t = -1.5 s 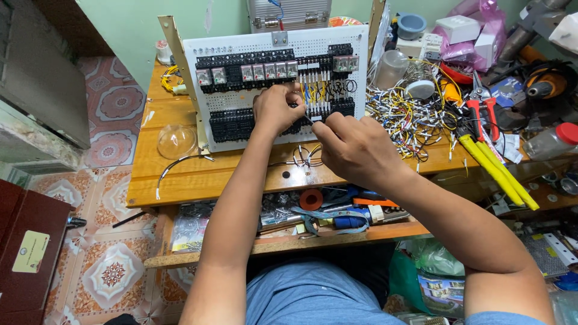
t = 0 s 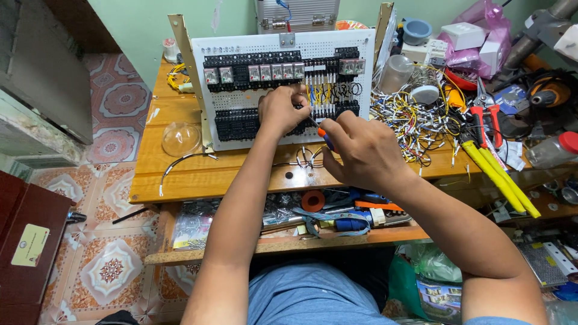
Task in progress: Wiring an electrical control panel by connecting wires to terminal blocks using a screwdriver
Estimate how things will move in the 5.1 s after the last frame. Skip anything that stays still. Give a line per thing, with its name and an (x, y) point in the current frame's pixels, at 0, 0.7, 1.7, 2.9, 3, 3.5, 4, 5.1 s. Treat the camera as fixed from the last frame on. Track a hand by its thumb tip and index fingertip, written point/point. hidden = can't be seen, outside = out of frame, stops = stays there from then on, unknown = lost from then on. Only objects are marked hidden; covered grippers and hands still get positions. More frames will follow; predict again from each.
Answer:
orange and blue screwdriver: (322, 133) (321, 133) (353, 134) stops
left hand: (310, 110)/(308, 93) (311, 110)/(308, 92) (305, 104)/(307, 94) (304, 96)/(303, 92) (303, 96)/(302, 92) (303, 94)/(303, 90) (303, 93)/(304, 93) (306, 98)/(304, 94)
right hand: (320, 144)/(323, 126) (322, 138)/(326, 128) (370, 103)/(367, 110) stops

